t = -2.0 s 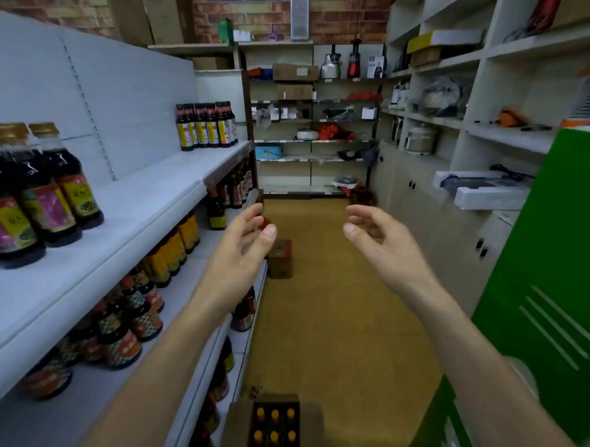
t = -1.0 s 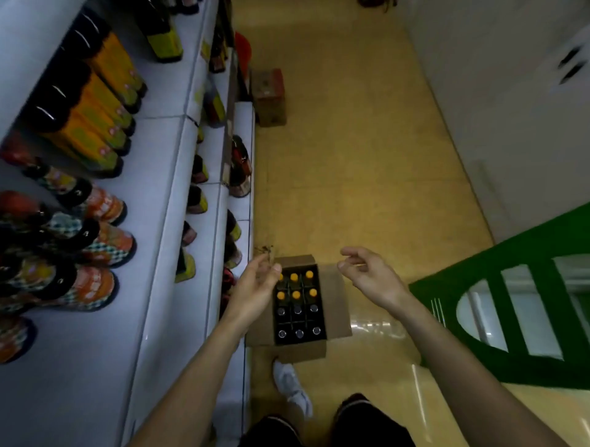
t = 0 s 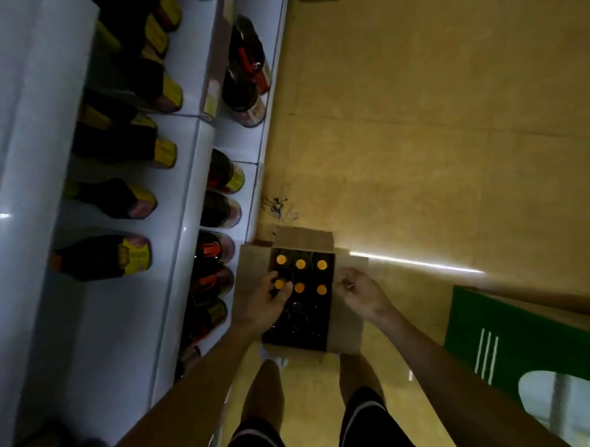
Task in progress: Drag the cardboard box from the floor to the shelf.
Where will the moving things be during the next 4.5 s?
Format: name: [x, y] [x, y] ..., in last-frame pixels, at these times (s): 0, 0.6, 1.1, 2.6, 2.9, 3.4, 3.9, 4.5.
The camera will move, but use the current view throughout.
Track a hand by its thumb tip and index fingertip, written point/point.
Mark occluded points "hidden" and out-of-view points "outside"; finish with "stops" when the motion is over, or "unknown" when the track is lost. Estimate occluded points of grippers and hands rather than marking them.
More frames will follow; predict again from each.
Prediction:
open cardboard box of bottles: [299, 300] [299, 295] [298, 297] [307, 283] [319, 252] [332, 213] [337, 180] [349, 139]
left hand: [293, 282]/[286, 277] [285, 250]/[276, 232] [269, 256]/[273, 247] [284, 256]/[284, 228] [297, 221]/[298, 195] [309, 175]/[313, 155] [314, 139]/[316, 124] [324, 95]/[325, 83]
right hand: [336, 285]/[335, 279] [324, 261]/[333, 248] [336, 259]/[338, 252] [340, 256]/[344, 259] [356, 221]/[360, 227] [372, 183]/[372, 187] [376, 143]/[375, 148] [387, 97]/[386, 103]

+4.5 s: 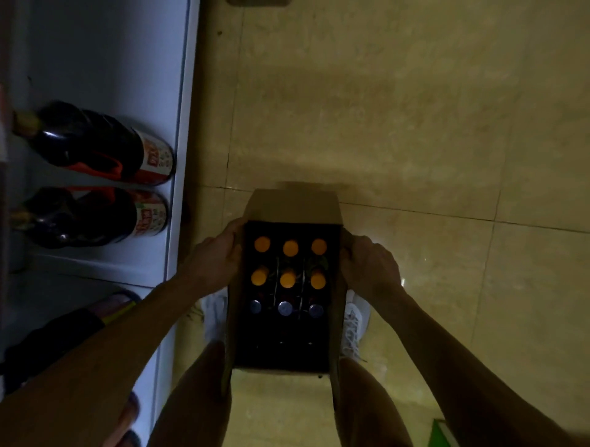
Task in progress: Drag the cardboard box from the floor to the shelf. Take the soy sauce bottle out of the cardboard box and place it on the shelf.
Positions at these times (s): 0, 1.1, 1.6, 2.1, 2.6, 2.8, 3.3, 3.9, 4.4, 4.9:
open cardboard box of bottles: [288, 293] [297, 198] [302, 133] [304, 129] [302, 121] [301, 129] [300, 136] stops
left hand: [237, 244]/[242, 213] [243, 114]/[248, 89] [247, 14]/outside [242, 16]/[240, 2] [227, 100]/[207, 21] [239, 110]/[216, 58] [249, 117]/[235, 90] [252, 132]/[238, 107] [303, 164]/[300, 147] [301, 164]/[303, 146]
right hand: [344, 247]/[344, 246] [357, 121]/[353, 129] [360, 25]/[365, 37] [358, 17]/[360, 41] [374, 75]/[393, 2] [372, 117]/[390, 55] [353, 128]/[375, 93] [353, 153]/[361, 139] [334, 170]/[326, 151] [323, 170]/[322, 151]

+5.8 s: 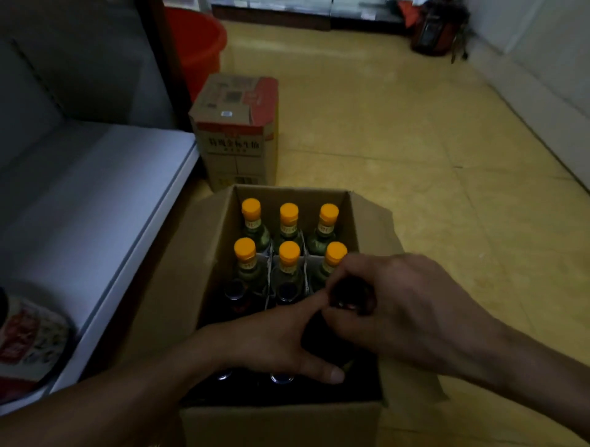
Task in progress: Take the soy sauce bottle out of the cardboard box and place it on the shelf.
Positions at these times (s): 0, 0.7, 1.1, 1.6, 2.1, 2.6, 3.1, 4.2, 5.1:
black-capped soy sauce bottle: [343, 324] [328, 265] [334, 253] [340, 218] [335, 203] outside hidden hidden hidden
left hand: [342, 370]/[356, 309] [331, 341]/[333, 275] [347, 323]/[351, 275] [348, 299]/[335, 234] [343, 266]/[344, 235] [376, 62]/[349, 72] unknown
right hand: [323, 312]/[320, 282] [335, 202]/[312, 194] [350, 235]/[318, 185] [336, 201]/[336, 159] [353, 188]/[333, 175] outside unknown

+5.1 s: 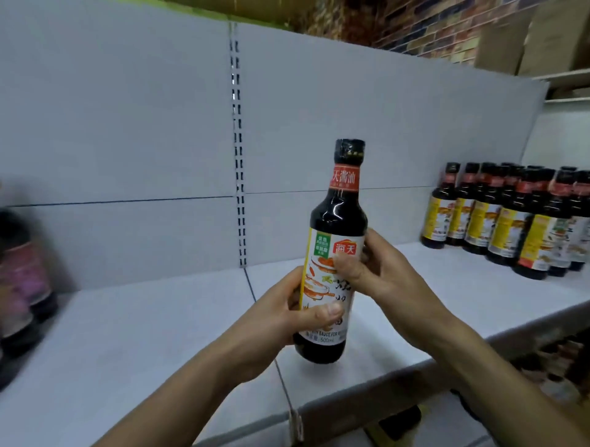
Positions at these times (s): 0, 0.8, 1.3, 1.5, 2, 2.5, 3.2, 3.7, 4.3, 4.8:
black-capped soy sauce bottle: [333, 256] [216, 247] [216, 237] [215, 233] [213, 230] [196, 229] [180, 231] [180, 230] [179, 230] [173, 225]
left hand: [341, 310]/[336, 275] [230, 284]/[228, 260] [229, 278]/[224, 252] [228, 288]/[217, 253] [226, 283]/[211, 251] [214, 284]/[194, 246] [194, 284]/[174, 244] [197, 283]/[175, 259] [193, 282]/[174, 247] [198, 258]/[188, 252]
right hand: [337, 256]/[329, 230] [214, 248]/[213, 228] [211, 264]/[215, 240] [217, 286]/[219, 263] [218, 286]/[218, 261] [197, 283]/[201, 262] [185, 274]/[194, 265] [186, 278]/[194, 270] [189, 278]/[191, 270] [203, 279]/[214, 266]

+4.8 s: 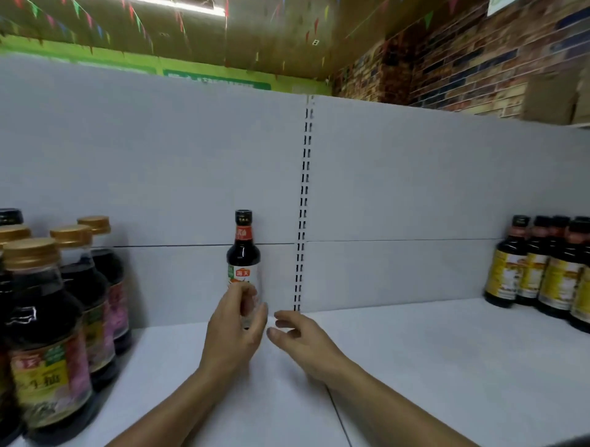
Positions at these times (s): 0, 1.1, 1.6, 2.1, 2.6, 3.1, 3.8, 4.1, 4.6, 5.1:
left hand: [263, 305]/[256, 300] outside outside outside outside outside outside outside outside outside
right hand: [267, 327]/[273, 312] outside outside outside outside outside outside outside outside outside

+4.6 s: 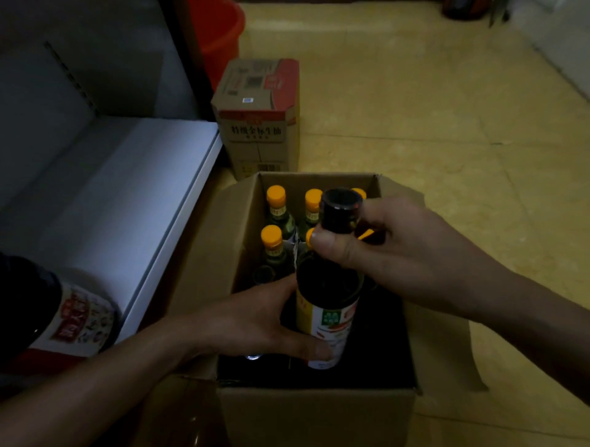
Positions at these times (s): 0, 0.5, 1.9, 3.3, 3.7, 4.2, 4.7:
black-capped soy sauce bottle: [330, 286] [323, 272] [316, 108] hidden hidden hidden hidden
left hand: [332, 343]/[340, 285] [332, 329]/[340, 282] [344, 242]/[334, 184] unknown
right hand: [327, 235]/[318, 248] [327, 227]/[300, 215] [322, 94]/[315, 102] unknown

